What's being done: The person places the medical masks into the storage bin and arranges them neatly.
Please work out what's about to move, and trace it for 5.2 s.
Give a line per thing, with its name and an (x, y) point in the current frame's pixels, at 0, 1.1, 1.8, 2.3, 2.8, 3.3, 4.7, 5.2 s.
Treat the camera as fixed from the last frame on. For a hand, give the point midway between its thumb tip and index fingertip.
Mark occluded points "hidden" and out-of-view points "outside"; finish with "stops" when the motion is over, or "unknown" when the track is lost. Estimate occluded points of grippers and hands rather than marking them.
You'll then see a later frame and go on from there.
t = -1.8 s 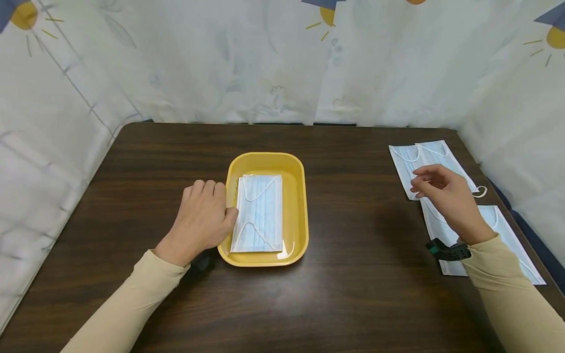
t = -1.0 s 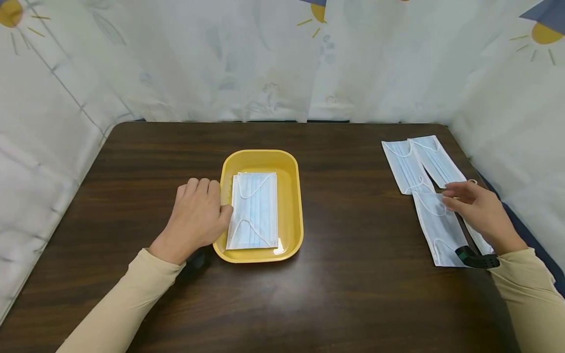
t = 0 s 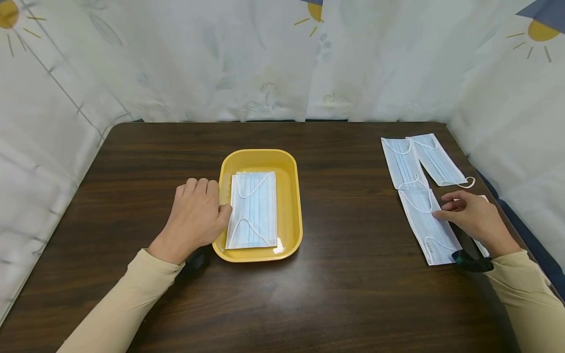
light blue medical mask: (429, 226) (423, 230) (416, 229) (407, 221) (395, 211) (387, 200) (355, 178) (347, 175)
right hand: (435, 209) (423, 212) (407, 215) (400, 215) (390, 209) (382, 198) (350, 170) (341, 167)

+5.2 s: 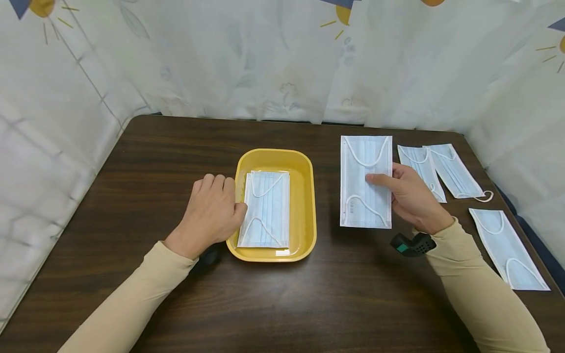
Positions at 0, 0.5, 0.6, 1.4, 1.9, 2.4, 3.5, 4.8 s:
light blue medical mask: (366, 181) (357, 180) (356, 180) (350, 176) (343, 172) (331, 168) (301, 181) (283, 182)
right hand: (359, 173) (350, 171) (349, 171) (343, 164) (336, 161) (323, 156) (290, 171) (271, 173)

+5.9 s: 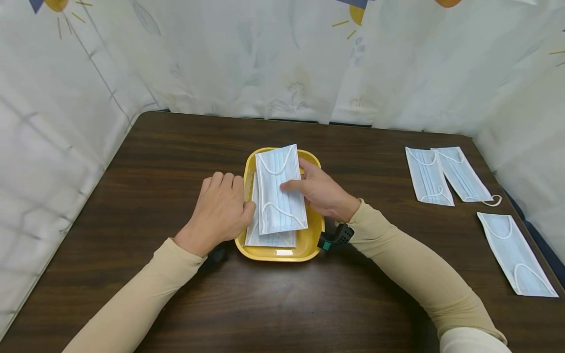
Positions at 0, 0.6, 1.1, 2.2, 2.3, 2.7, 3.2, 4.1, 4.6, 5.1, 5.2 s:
light blue medical mask: (281, 190) (275, 196) (274, 201) (279, 202) stops
right hand: (271, 173) (264, 180) (261, 184) (282, 173) (284, 173) (292, 174) (305, 173) (361, 160) (395, 152) (428, 144) (431, 144)

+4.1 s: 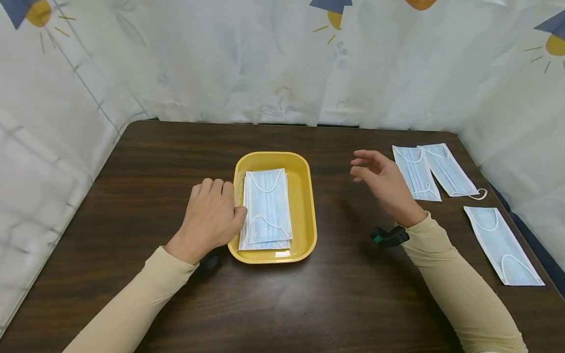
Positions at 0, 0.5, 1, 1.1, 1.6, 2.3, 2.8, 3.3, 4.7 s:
right hand: (347, 160) (380, 151) (411, 142) (414, 142) (424, 147) (424, 167) (420, 174) stops

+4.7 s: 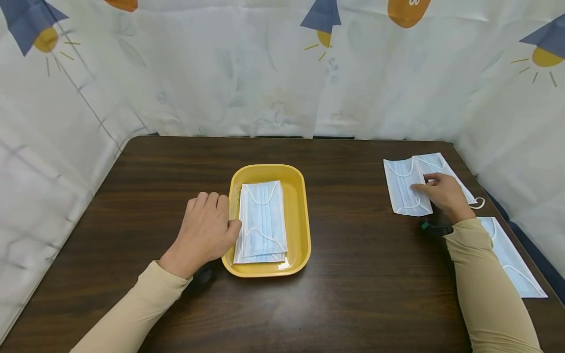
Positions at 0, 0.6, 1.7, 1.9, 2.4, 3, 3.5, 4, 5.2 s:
light blue medical mask: (407, 186) (407, 183) (406, 182) (403, 182) (392, 180) (379, 178) (368, 179) (357, 182) (325, 182)
right hand: (415, 183) (417, 181) (409, 180) (405, 178) (393, 175) (384, 169) (372, 167) (360, 169) (327, 167)

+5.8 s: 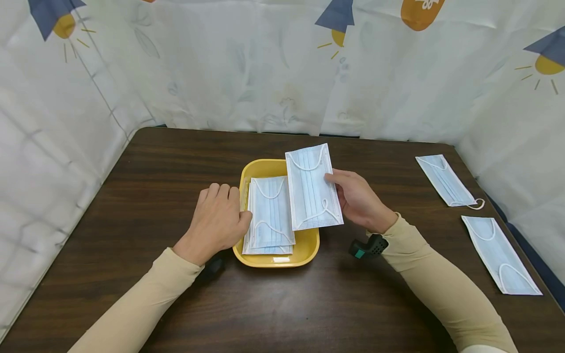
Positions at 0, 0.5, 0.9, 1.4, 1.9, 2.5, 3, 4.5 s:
light blue medical mask: (313, 187) (291, 196) (278, 201) (267, 208) (268, 212) stops
right hand: (312, 175) (288, 179) (271, 183) (269, 189) (282, 188) (302, 187) (325, 185) (426, 174)

